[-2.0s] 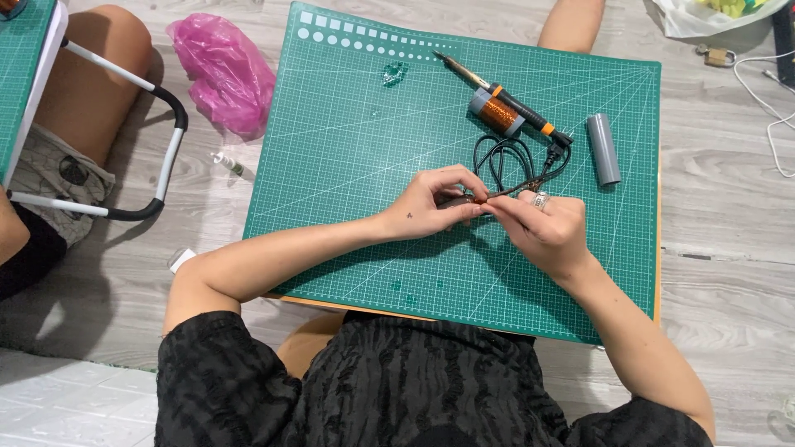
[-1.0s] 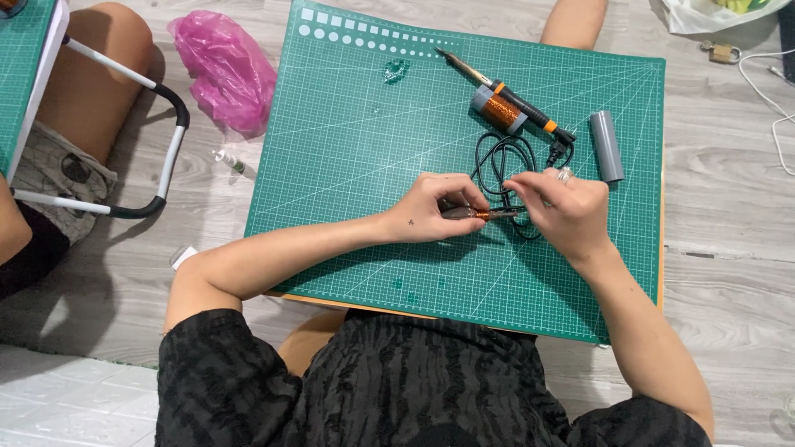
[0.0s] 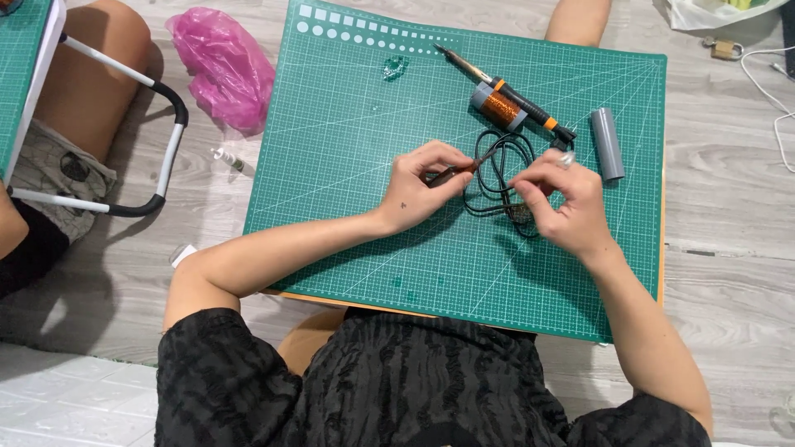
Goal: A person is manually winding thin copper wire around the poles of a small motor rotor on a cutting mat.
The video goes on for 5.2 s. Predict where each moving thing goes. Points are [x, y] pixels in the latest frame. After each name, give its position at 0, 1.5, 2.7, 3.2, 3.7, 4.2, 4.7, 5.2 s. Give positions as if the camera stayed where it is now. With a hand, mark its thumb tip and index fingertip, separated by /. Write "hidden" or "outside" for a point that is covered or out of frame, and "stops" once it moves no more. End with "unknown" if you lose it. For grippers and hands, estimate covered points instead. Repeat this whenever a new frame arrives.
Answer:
small motor rotor with copper winding: [457, 170] [471, 187] [464, 170] [474, 207] [478, 221] [478, 227] [480, 216] [469, 172]
left hand: [468, 174]/[471, 162] [478, 192]/[479, 186] [465, 171]/[471, 159] [475, 217]/[485, 202] [473, 229]/[487, 198] [472, 236]/[487, 204] [478, 223]/[486, 212] [471, 176]/[481, 167]
right hand: [515, 182]/[511, 189] [513, 179]/[502, 175] [501, 205]/[481, 212] [506, 186]/[492, 184] [503, 179]/[497, 182] [495, 182]/[490, 186] [506, 182]/[507, 186] [502, 184]/[502, 189]

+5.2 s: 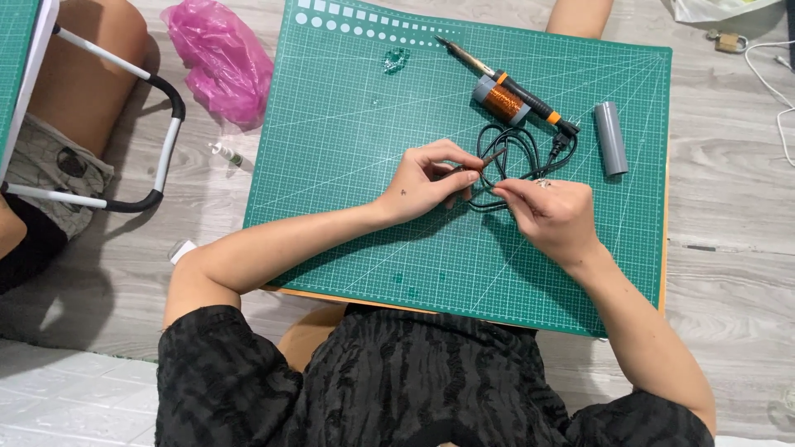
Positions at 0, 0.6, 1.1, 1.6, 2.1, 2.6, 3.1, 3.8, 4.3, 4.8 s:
small motor rotor with copper winding: [472, 169] [472, 168] [480, 194] [483, 219] [484, 220] [476, 207] [474, 184] [475, 174] stops
left hand: [473, 172]/[484, 163] [473, 174]/[481, 158] [479, 199]/[488, 184] [479, 236]/[488, 202] [479, 235]/[487, 198] [482, 222]/[489, 206] [479, 192]/[483, 181] [476, 183]/[482, 167] stops
right hand: [505, 181]/[505, 186] [503, 185]/[500, 189] [497, 196]/[492, 198] [501, 196]/[496, 195] [499, 195]/[503, 201] [493, 197]/[497, 205] [502, 188]/[498, 193] [519, 187]/[491, 180] stops

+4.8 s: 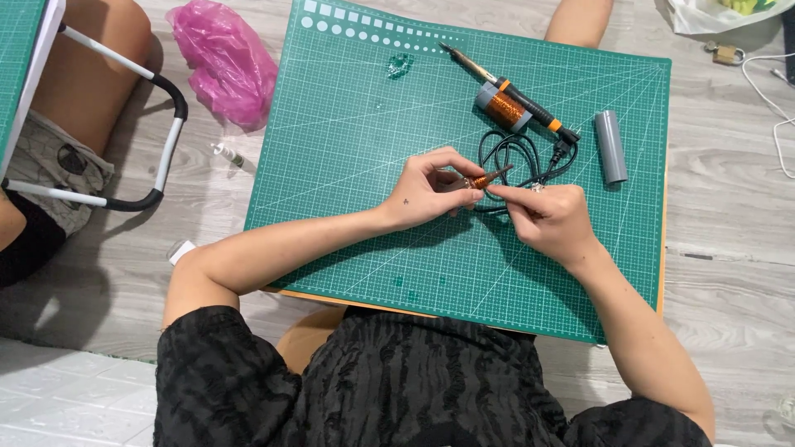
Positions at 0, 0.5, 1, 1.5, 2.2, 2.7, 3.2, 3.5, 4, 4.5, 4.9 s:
small motor rotor with copper winding: [479, 181] [481, 210] [486, 223] [473, 185] [487, 209] [486, 214] [482, 216] [479, 215] [482, 209] [488, 212] [489, 212]
left hand: [478, 192]/[483, 171] [483, 224]/[488, 203] [482, 238]/[492, 205] [480, 194]/[484, 186] [487, 217]/[494, 200] [482, 204]/[486, 208] [482, 228]/[481, 211] [480, 223]/[486, 205] [481, 215]/[485, 200] [483, 215]/[491, 197] [485, 220]/[493, 193]
right hand: [516, 191]/[493, 187] [504, 195]/[497, 191] [501, 199]/[504, 204] [506, 190]/[502, 194] [503, 191]/[498, 192] [498, 197]/[494, 196] [496, 200]/[494, 199] [497, 200]/[494, 200] [497, 197]/[497, 197] [500, 192]/[502, 196] [498, 193]/[505, 198]

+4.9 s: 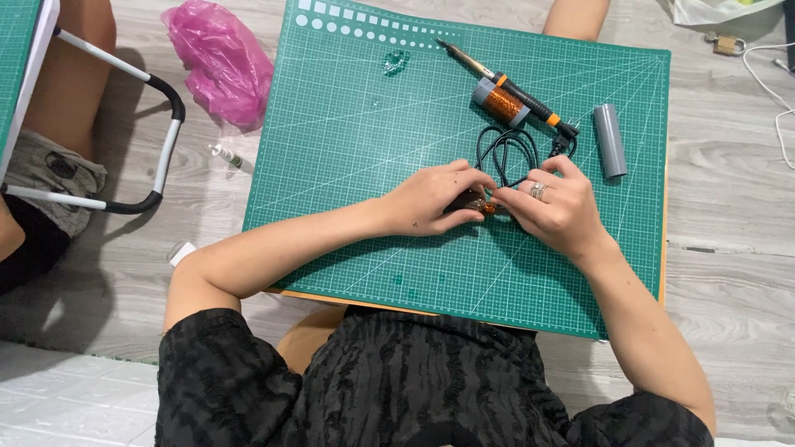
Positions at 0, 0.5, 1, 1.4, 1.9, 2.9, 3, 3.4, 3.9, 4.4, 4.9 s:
small motor rotor with copper winding: [486, 207] [477, 179] [474, 169] [475, 174] [473, 181] [465, 180] [465, 180] [462, 177] [455, 170] [467, 184] [463, 179]
left hand: [482, 216]/[489, 188] [482, 189]/[488, 172] [478, 178]/[486, 158] [469, 175]/[488, 160] [467, 178]/[488, 171] [478, 185]/[474, 173] [478, 186]/[475, 173] [474, 182]/[471, 171] [472, 173]/[469, 164] [479, 189]/[476, 178] [477, 183]/[474, 174]
right hand: [494, 188]/[502, 193] [500, 182]/[493, 184] [508, 183]/[488, 180] [508, 186]/[487, 183] [491, 194]/[493, 196] [487, 192]/[488, 151] [488, 195]/[502, 142] [491, 191]/[491, 182] [488, 190]/[483, 192] [482, 203]/[479, 194] [486, 197]/[477, 187]

